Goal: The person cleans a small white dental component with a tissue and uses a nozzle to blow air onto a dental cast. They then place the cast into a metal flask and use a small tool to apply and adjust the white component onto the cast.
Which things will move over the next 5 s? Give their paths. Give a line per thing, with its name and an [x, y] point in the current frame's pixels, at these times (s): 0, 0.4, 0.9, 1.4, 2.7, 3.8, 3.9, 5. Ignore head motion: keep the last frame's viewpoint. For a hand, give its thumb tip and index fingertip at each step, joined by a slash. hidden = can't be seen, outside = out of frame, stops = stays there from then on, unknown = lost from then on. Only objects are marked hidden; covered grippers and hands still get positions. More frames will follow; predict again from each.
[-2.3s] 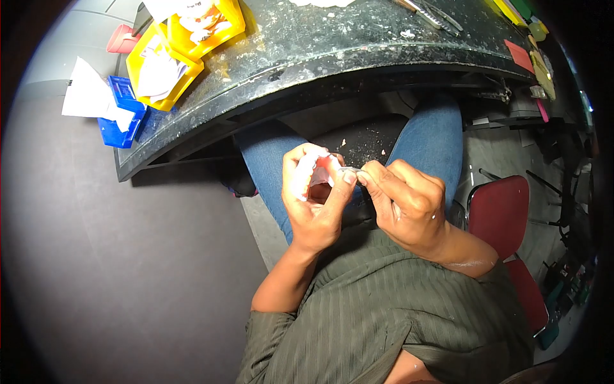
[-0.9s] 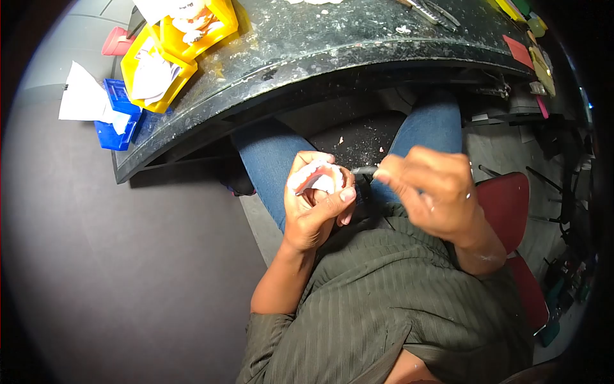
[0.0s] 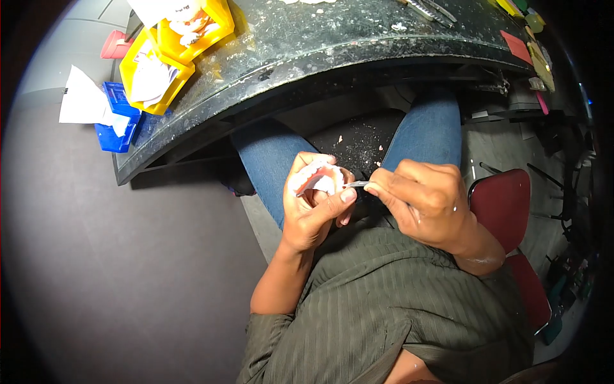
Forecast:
pink and white denture: [318, 178] [318, 178] [315, 170] [318, 170] [323, 172] [332, 182] [333, 181] [327, 178]
small metal carving knife: [362, 183] [361, 170] [354, 168] [354, 172] [353, 172] [358, 183] [357, 184] [361, 175]
left hand: [351, 194]/[330, 159] [353, 190]/[327, 159] [346, 182]/[323, 154] [313, 162]/[331, 153] [327, 165]/[338, 158] [331, 172]/[347, 172] [332, 172]/[346, 173] [335, 172]/[337, 170]
right hand: [375, 191]/[385, 187] [379, 174]/[391, 171] [368, 176]/[376, 174] [369, 179]/[377, 175] [365, 180]/[374, 174] [370, 188]/[375, 182] [369, 188]/[374, 182] [372, 182]/[383, 178]

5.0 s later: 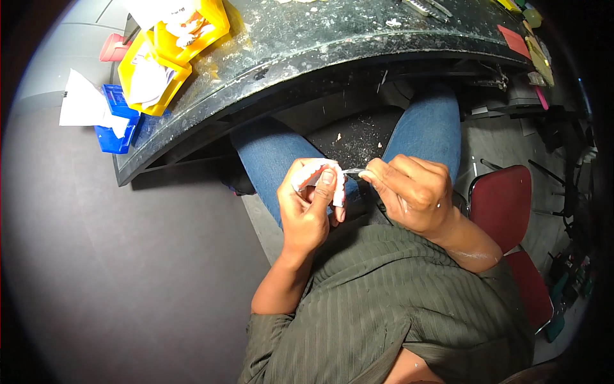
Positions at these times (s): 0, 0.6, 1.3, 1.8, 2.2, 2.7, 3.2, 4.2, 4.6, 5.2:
pink and white denture: [322, 175] [321, 174] [320, 174] [323, 176] [327, 179] [330, 179] [331, 181] [331, 183] [332, 187] [339, 195]
small metal carving knife: [357, 172] [354, 176] [354, 169] [352, 172] [355, 174] [355, 174] [358, 179] [362, 179] [360, 185] [369, 196]
left hand: [330, 169]/[333, 167] [328, 168]/[328, 164] [327, 169]/[332, 163] [329, 171]/[339, 167] [330, 172]/[342, 171] [332, 175]/[345, 174] [335, 177]/[345, 177] [337, 178]/[347, 175] [340, 184]/[347, 182] [350, 192]/[357, 190]
right hand: [368, 178]/[379, 175] [364, 183]/[375, 179] [367, 174]/[378, 169] [363, 178]/[373, 174] [366, 177]/[370, 174] [366, 177]/[373, 173] [368, 182]/[374, 178] [376, 180]/[381, 177] [371, 184]/[376, 183] [380, 199]/[387, 194]

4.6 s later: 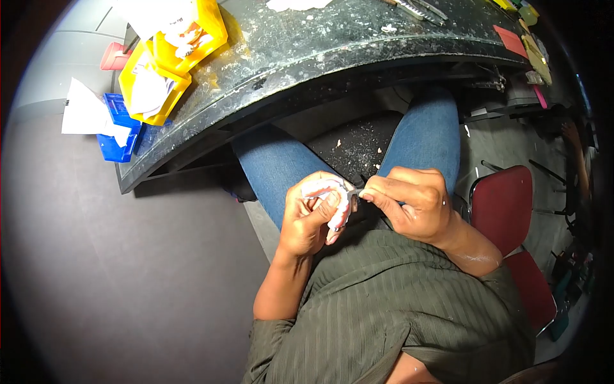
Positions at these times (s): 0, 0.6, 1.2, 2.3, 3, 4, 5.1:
pink and white denture: [330, 195] [337, 202] [338, 201] [342, 201] [340, 199] [343, 196] [331, 188]
small metal carving knife: [358, 192] [366, 203] [364, 196] [363, 201] [363, 198] [366, 195] [371, 186]
left hand: [338, 192]/[345, 189] [347, 200]/[355, 197] [344, 199]/[352, 198] [348, 202]/[357, 197] [346, 197]/[353, 193] [351, 195]/[355, 193] [334, 191]/[332, 163]
right hand: [369, 191]/[373, 190] [377, 205]/[384, 201] [374, 199]/[386, 200] [372, 204]/[381, 202] [373, 200]/[382, 199] [375, 198]/[388, 198] [380, 189]/[382, 182]

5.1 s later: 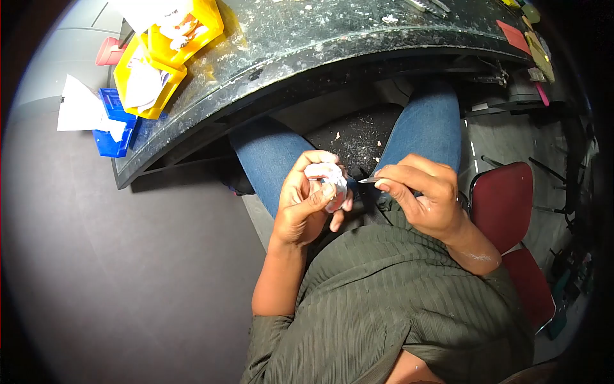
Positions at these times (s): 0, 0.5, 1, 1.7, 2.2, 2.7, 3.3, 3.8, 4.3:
small metal carving knife: [371, 180] [357, 192] [359, 180] [355, 190] [351, 187] [352, 192] [357, 194] stops
left hand: [333, 184]/[331, 155] [358, 201]/[331, 167] [355, 197]/[329, 174] [355, 196]/[330, 169] [352, 193]/[325, 173] [354, 200]/[332, 176] [359, 208]/[342, 170] [358, 206]/[345, 160] [356, 207]/[348, 166]
right hand: [380, 183]/[383, 175] [371, 196]/[371, 187] [371, 182]/[371, 176] [365, 191]/[372, 189] [361, 190]/[366, 186] [363, 195]/[368, 191] [366, 200]/[379, 195] stops

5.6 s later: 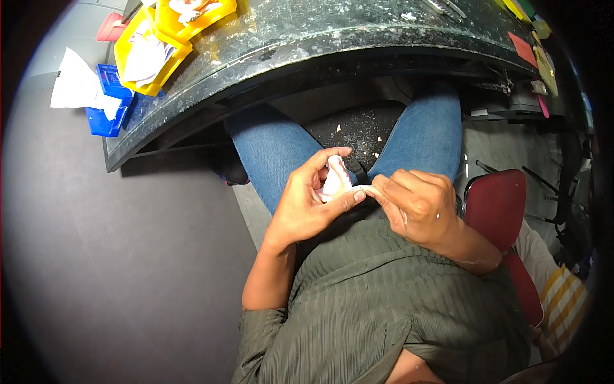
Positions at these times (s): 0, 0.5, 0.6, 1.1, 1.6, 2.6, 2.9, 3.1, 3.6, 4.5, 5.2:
pink and white denture: [336, 179] [337, 176] [336, 176] [333, 162] [474, 169] outside stops
small metal carving knife: [365, 187] [360, 178] [363, 173] [403, 139] [507, 93] [496, 31] stops
square metal flask with dental cast: hidden hidden hidden outside outside outside outside outside outside [303, 25] [303, 20]
left hand: [363, 197]/[353, 154] [361, 195]/[355, 161] [361, 193]/[355, 160] [347, 167]/[347, 142] [475, 148]/[495, 122] outside outside [454, 4]/outside outside [238, 19]/[273, 39] [242, 18]/[274, 35]
right hand: [375, 194]/[385, 190] [372, 182]/[382, 181] [375, 178]/[385, 177] [415, 148]/[421, 145] [507, 90]/[506, 84] [515, 21]/[512, 38] [515, 18]/[507, 29] [520, 13]/[510, 18] [521, 19]/[511, 25] outside outside

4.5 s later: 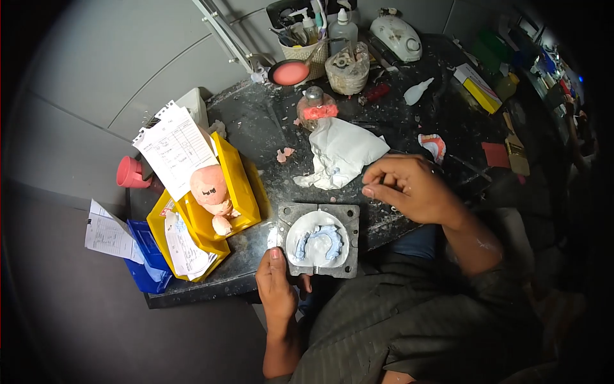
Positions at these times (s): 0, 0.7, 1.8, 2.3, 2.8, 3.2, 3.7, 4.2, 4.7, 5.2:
square metal flask with dental cast: [319, 240] [318, 238] [319, 237] [319, 237] [319, 237] [321, 234] [298, 271] [253, 338] [238, 345] [241, 348]
metal air blow gun: hidden hidden hidden hidden hidden hidden [472, 198] [498, 211] [474, 271] [320, 342]
left hand: [272, 250]/[298, 256] [275, 249]/[299, 255] [274, 247]/[298, 252] [274, 246]/[298, 253] [275, 245]/[298, 254] [279, 242]/[290, 248] [250, 288]/[263, 279] [230, 363]/[234, 342] [238, 369]/[233, 355] [243, 371]/[238, 360]
right hand: [368, 194]/[368, 191] [343, 167]/[341, 162] [338, 173]/[340, 168] [403, 134]/[406, 133] [458, 251]/[449, 240] [456, 237]/[463, 238] [460, 198]/[462, 190] [485, 234]/[479, 218] [434, 334]/[441, 293] [312, 361]/[302, 357]

